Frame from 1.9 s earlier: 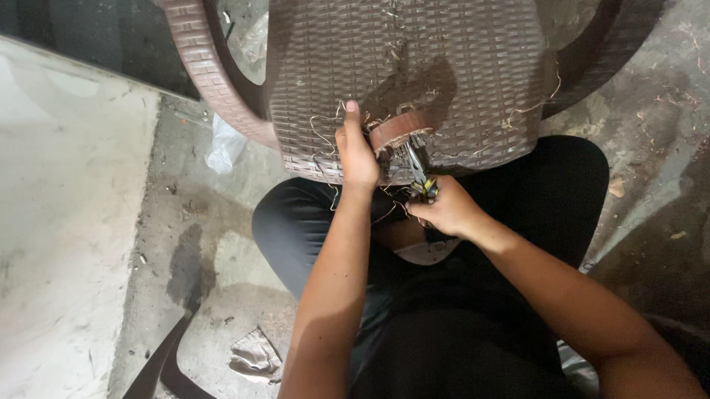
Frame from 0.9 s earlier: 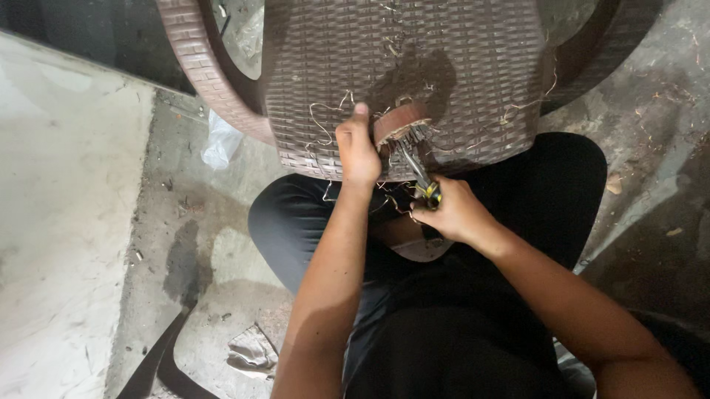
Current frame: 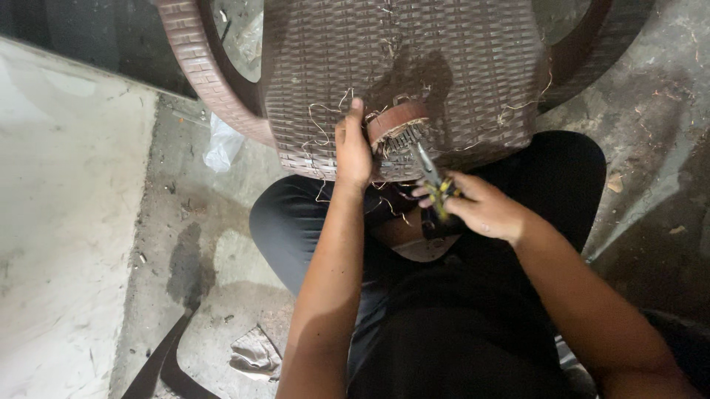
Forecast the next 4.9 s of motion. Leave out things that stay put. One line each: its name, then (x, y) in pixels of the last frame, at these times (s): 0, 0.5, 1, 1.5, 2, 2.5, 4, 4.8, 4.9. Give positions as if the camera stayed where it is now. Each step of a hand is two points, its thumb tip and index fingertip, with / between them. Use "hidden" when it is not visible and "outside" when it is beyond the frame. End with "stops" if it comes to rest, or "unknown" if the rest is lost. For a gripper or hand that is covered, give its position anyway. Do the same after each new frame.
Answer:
reddish-brown motor stator ring: (398, 126) (398, 136) (418, 141) (412, 163) (404, 202) (434, 139) (385, 128) (414, 139) (419, 141)
yellow and black needle-nose pliers: (435, 181) (453, 112) (465, 122) (446, 141) (433, 177) (496, 109) (473, 160) (446, 179) (447, 179)
left hand: (354, 101)/(380, 109) (344, 78)/(387, 82) (384, 88)/(403, 99) (406, 104)/(419, 105) (344, 68)/(355, 69) (306, 52)/(326, 74) (364, 98)/(373, 131) (412, 109)/(387, 154) (416, 114)/(394, 152)
right hand: (440, 202)/(419, 181) (421, 168)/(433, 110) (437, 164)/(447, 115) (432, 185)/(429, 126) (431, 215)/(417, 166) (456, 157)/(476, 108) (491, 183)/(476, 140) (464, 198)/(446, 168) (468, 199)/(448, 169)

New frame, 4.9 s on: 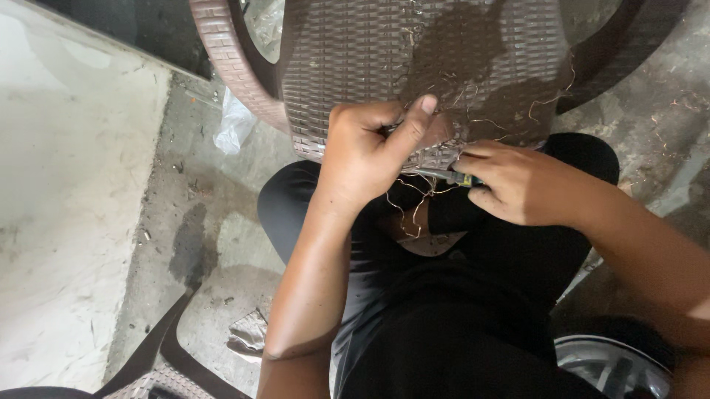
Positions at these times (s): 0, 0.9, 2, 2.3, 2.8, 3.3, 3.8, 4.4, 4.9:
reddish-brown motor stator ring: (430, 133) (408, 111) (374, 102) (358, 107) (339, 117) (249, 158) (256, 168) (302, 165) (291, 159)
yellow and black needle-nose pliers: (455, 176) (443, 171) (516, 169) (577, 140) (521, 122) (529, 151) (688, 125) (562, 4) (541, 27)
long bent copper wire: hidden hidden (408, 187) (409, 184) (421, 184) (400, 228) (429, 245) (443, 233) (444, 231)
left hand: (430, 105)/(404, 143) (409, 72)/(408, 102) (319, 55)/(332, 110) (292, 61)/(319, 104) (260, 69)/(293, 116) (223, 169)/(119, 119) (231, 170)/(73, 133) (169, 149)/(262, 153) (173, 166)/(240, 148)
right hand: (474, 197)/(457, 166) (449, 182)/(439, 167) (517, 193)/(505, 155) (530, 163)/(563, 131) (494, 134)/(519, 98) (525, 163)/(529, 121) (638, 115)/(663, 74) (569, 35)/(579, 11) (569, 59)/(571, 12)

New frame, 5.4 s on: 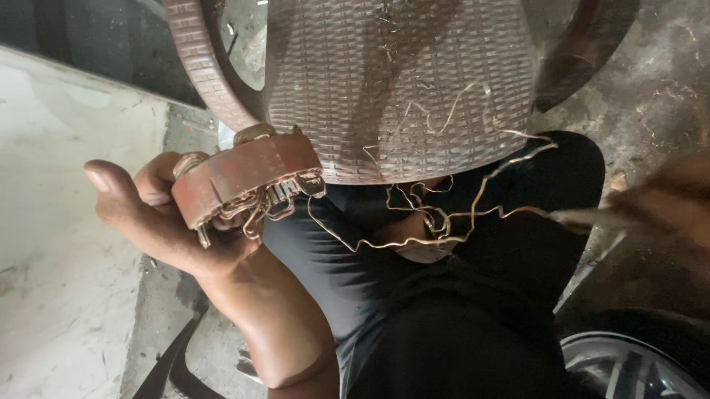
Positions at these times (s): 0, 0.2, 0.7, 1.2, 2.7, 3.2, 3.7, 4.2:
reddish-brown motor stator ring: (248, 181) (258, 184) (263, 186) (267, 176) (418, 125) (443, 127) (455, 128) (443, 132)
yellow and black needle-nose pliers: (605, 218) (563, 234) (539, 283) hidden hidden (650, 203) (478, 184) (463, 191)
long bent copper wire: (433, 241) (432, 245) (431, 252) (447, 256) (532, 199) (521, 214) (523, 225) (524, 236)
left hand: (241, 198)/(99, 169) (239, 191)/(114, 157) (250, 186)/(120, 167) (256, 181)/(130, 162) (391, 100)/(399, 132) (436, 125)/(432, 126) (447, 124)/(436, 131) (421, 129)/(414, 136)
right hand: (599, 218)/(579, 179) (589, 256)/(557, 212) (577, 306)/(541, 258) (591, 299)/(571, 261) (576, 256)/(562, 228) (573, 244)/(563, 223) (487, 200)/(484, 180) (484, 206)/(477, 191)

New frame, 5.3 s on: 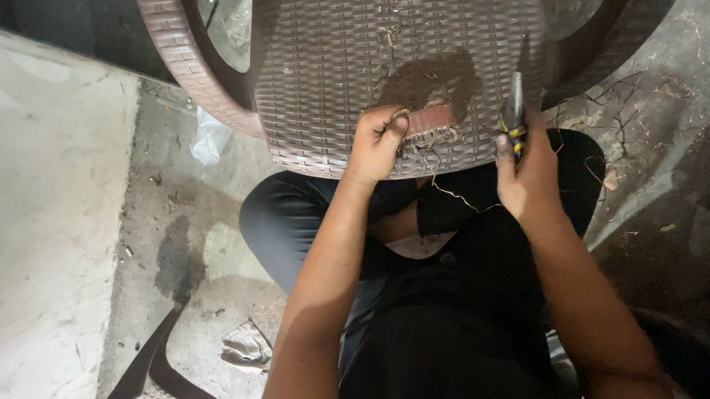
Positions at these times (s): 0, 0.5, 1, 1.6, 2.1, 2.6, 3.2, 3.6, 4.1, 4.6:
reddish-brown motor stator ring: (428, 121) (431, 121) (432, 124) (434, 126) (430, 128) (425, 118) (425, 124) (419, 124) (412, 126) (411, 123)
yellow and black needle-nose pliers: (515, 120) (501, 185) (471, 175) (452, 177) (452, 174) (448, 177) (442, 180) (431, 188) (429, 183) (430, 179)
long bent copper wire: (472, 206) (465, 203) (456, 197) hidden hidden hidden hidden hidden hidden hidden
left hand: (407, 119)/(395, 134) (410, 119)/(398, 133) (412, 122)/(396, 133) (415, 125)/(401, 133) (409, 122)/(396, 139) (401, 113)/(399, 136) (401, 120)/(396, 145) (392, 118)/(388, 137) (388, 121)/(386, 136) (385, 118)/(380, 135)
right hand: (500, 138)/(525, 103) (511, 210)/(496, 182) (472, 192)/(465, 170) (468, 189)/(457, 185) (456, 192)/(457, 185) (448, 200)/(454, 186) (439, 203)/(445, 193) (439, 203)/(420, 200) (436, 196)/(418, 201) (436, 191)/(424, 201)

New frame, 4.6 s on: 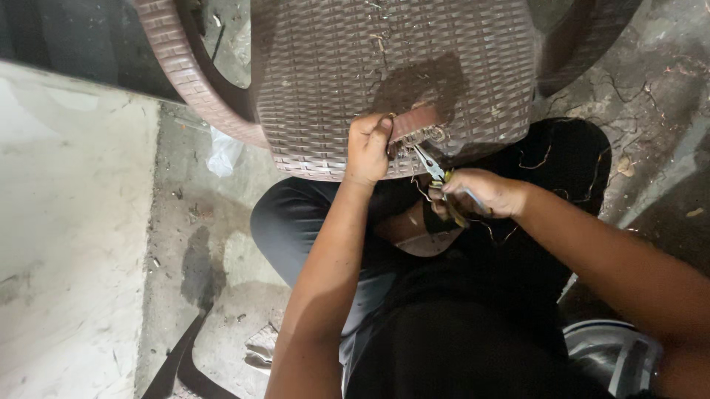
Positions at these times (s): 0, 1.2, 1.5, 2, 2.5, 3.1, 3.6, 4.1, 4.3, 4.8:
reddish-brown motor stator ring: (415, 123) (412, 124) (418, 126) (421, 131) (425, 128) (440, 126) (447, 127) (445, 126) (446, 126) (437, 127)
yellow and black needle-nose pliers: (439, 177) (436, 182) (435, 182) (438, 179) (480, 184) (495, 74) (463, 100) (455, 107) (457, 108) hidden
left hand: (389, 120)/(385, 137) (382, 119)/(382, 141) (388, 124)/(398, 135) (394, 127)/(392, 152) (398, 123)/(399, 145) (412, 119)/(423, 115) (421, 121)/(421, 128) (422, 119)/(422, 127) (422, 119)/(428, 121) (391, 111)/(412, 111)
right hand: (446, 188)/(435, 199) (425, 204)/(430, 193) (425, 204)/(429, 195) (432, 203)/(448, 189) (489, 212)/(463, 193) (538, 75)/(514, 51) (486, 89)/(445, 83) (465, 94)/(458, 83) (458, 94)/(463, 83) (457, 98)/(451, 94)

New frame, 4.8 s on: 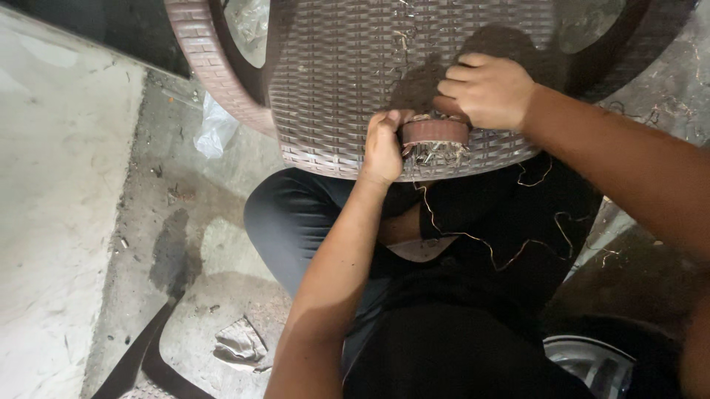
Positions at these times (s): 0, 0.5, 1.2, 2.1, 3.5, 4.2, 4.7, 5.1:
reddish-brown motor stator ring: (435, 134) (428, 133) (425, 135) (419, 138) (422, 124) (431, 128) stops
yellow and black needle-nose pliers: hidden hidden hidden (428, 117) (550, 155) (448, 181) (453, 181) (447, 172)
long bent copper wire: (501, 265) (501, 263) (496, 260) (488, 247) (500, 243) hidden hidden hidden
left hand: (391, 111)/(412, 115) (375, 110)/(402, 107) (379, 120)/(401, 115) (370, 124)/(390, 118) (374, 108)/(399, 114) (395, 113)/(403, 135) (395, 119)/(411, 117) (406, 106)/(402, 139)
right hand: (458, 108)/(453, 104) (447, 106)/(440, 103) (446, 105)/(436, 105) (439, 107)/(434, 107) (544, 181)/(542, 162) (455, 193)/(441, 195) (457, 190)/(444, 195) (434, 200)/(442, 200)

